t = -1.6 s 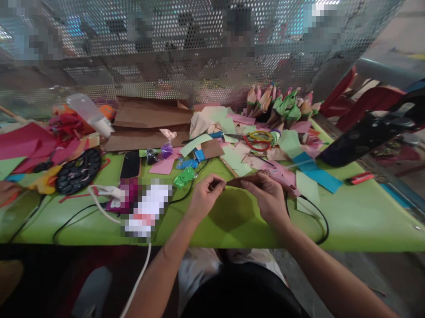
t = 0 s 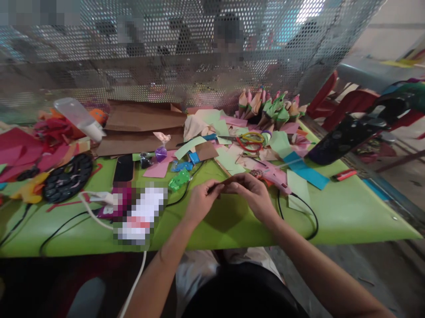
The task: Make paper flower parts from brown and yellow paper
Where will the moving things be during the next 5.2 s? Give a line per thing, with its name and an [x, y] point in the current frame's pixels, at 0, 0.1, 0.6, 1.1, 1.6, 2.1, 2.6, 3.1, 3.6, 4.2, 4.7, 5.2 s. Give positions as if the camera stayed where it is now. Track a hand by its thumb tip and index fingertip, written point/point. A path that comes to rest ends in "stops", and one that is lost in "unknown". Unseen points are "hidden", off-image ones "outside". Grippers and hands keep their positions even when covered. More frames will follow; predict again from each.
folded brown paper piece: [230, 183] [230, 184] [233, 181] [233, 180] [230, 184] [229, 183] [227, 183] [230, 183] [231, 186] [227, 180] [226, 172] [216, 174]
left hand: [224, 186]/[224, 193] [224, 185]/[224, 192] [223, 185]/[220, 194] [220, 185]/[218, 193] [224, 189]/[223, 196] [222, 182]/[220, 195] [221, 181]/[222, 194] [223, 182]/[227, 191] [226, 183]/[233, 185] [223, 183]/[218, 177] [239, 183]/[227, 168] [216, 179]/[220, 171]
right hand: [230, 184]/[229, 184] [227, 186]/[230, 188] [234, 181]/[236, 186] [235, 180]/[238, 184] [228, 187]/[227, 187] [237, 178]/[234, 187] [238, 180]/[236, 176] [226, 191]/[225, 186] [225, 193]/[221, 193] [232, 185]/[231, 187] [236, 183]/[228, 184] [230, 193]/[228, 197]

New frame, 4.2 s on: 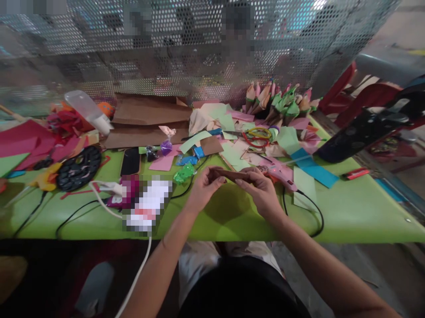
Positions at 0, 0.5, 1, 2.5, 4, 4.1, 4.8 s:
folded brown paper piece: [231, 175] [231, 167] [220, 168] [231, 184] stops
pink hot glue gun: [282, 175] [282, 175] [282, 175] [282, 175] [308, 163] [306, 173] [285, 186]
left hand: [227, 177]/[223, 171] [243, 178]/[231, 163] [220, 173]/[225, 166] [233, 183]/[235, 183] [228, 181]/[232, 179] [230, 181]/[233, 179] [236, 183]/[234, 180]
right hand: [236, 179]/[236, 182] [240, 177]/[232, 179] [234, 187]/[232, 191] [238, 180]/[238, 179] [296, 183]/[297, 181] [294, 189]/[290, 187] [277, 198]/[278, 204]

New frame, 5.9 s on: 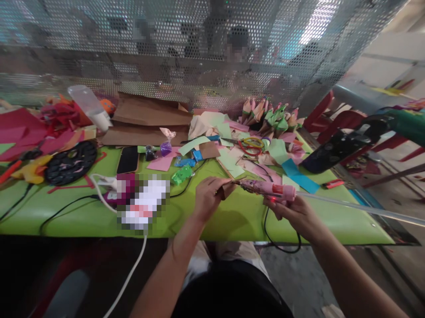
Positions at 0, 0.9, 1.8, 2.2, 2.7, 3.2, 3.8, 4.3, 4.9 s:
folded brown paper piece: [227, 188] [226, 188] [225, 184] [216, 187] [214, 195] [216, 197] stops
pink hot glue gun: [272, 191] [276, 190] [285, 171] [276, 176] [273, 177] stops
yellow pencil: [225, 168] [225, 168] [225, 168] [225, 168] [223, 167] [242, 182] [239, 185] [239, 176] [230, 183]
left hand: [233, 186]/[232, 182] [230, 184]/[232, 181] [223, 182]/[229, 177] [208, 190]/[220, 181] [207, 201]/[211, 189] [213, 203]/[214, 191] [214, 205]/[213, 191] [214, 206]/[215, 198] [214, 208]/[215, 200]
right hand: [262, 202]/[271, 210] [268, 201]/[270, 206] [277, 176]/[274, 185] [273, 173]/[281, 181] [231, 175]/[225, 171] [237, 183]/[234, 178] [243, 171]/[241, 165] [230, 179]/[229, 184] [222, 190]/[223, 190]

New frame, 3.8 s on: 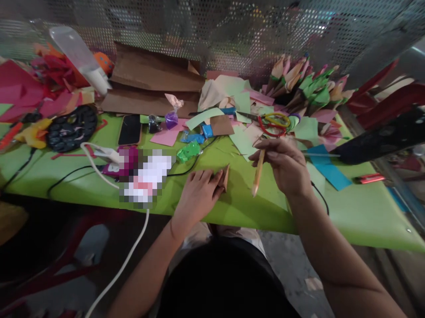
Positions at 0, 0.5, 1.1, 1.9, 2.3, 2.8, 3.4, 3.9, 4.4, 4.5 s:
yellow pencil: [258, 171] [256, 160] [240, 166] [236, 168] [234, 171] [237, 166] [240, 164] [236, 167] [237, 166] [242, 162]
left hand: [220, 187]/[221, 172] [220, 189]/[221, 180] [219, 191]/[221, 182] [212, 186]/[219, 185] [211, 187]/[219, 185] [213, 186]/[220, 184] [215, 186]/[222, 181] stops
right hand: [262, 153]/[259, 146] [244, 161]/[240, 167] [231, 172]/[232, 173] [229, 175]/[231, 177] [228, 180]/[228, 181] [231, 174]/[233, 176] [233, 172]/[234, 173] [231, 174]/[233, 175] [233, 172]/[234, 173] [234, 170]/[236, 171]

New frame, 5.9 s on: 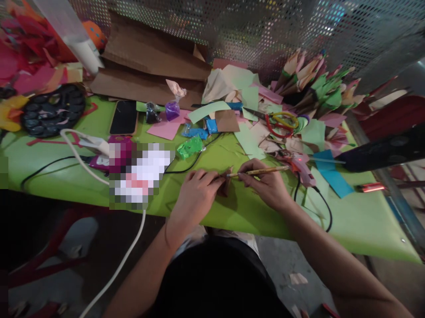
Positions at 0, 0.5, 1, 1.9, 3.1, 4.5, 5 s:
folded brown paper piece: [226, 182] [226, 182] [226, 182] [222, 183] [227, 182] [248, 149] [258, 163]
yellow pencil: [258, 171] [259, 172] [254, 173] [259, 172] [239, 149] hidden hidden
left hand: [217, 186]/[224, 181] [216, 186]/[222, 185] [214, 187]/[221, 186] [216, 188]/[220, 184] [213, 177]/[225, 178] [267, 162]/[261, 150] [243, 167]/[257, 156]
right hand: [238, 174]/[239, 176] [237, 176]/[238, 177] [237, 174]/[238, 176] [239, 177]/[241, 176] [233, 186]/[226, 169] [258, 163]/[261, 153] [271, 158]/[271, 155]

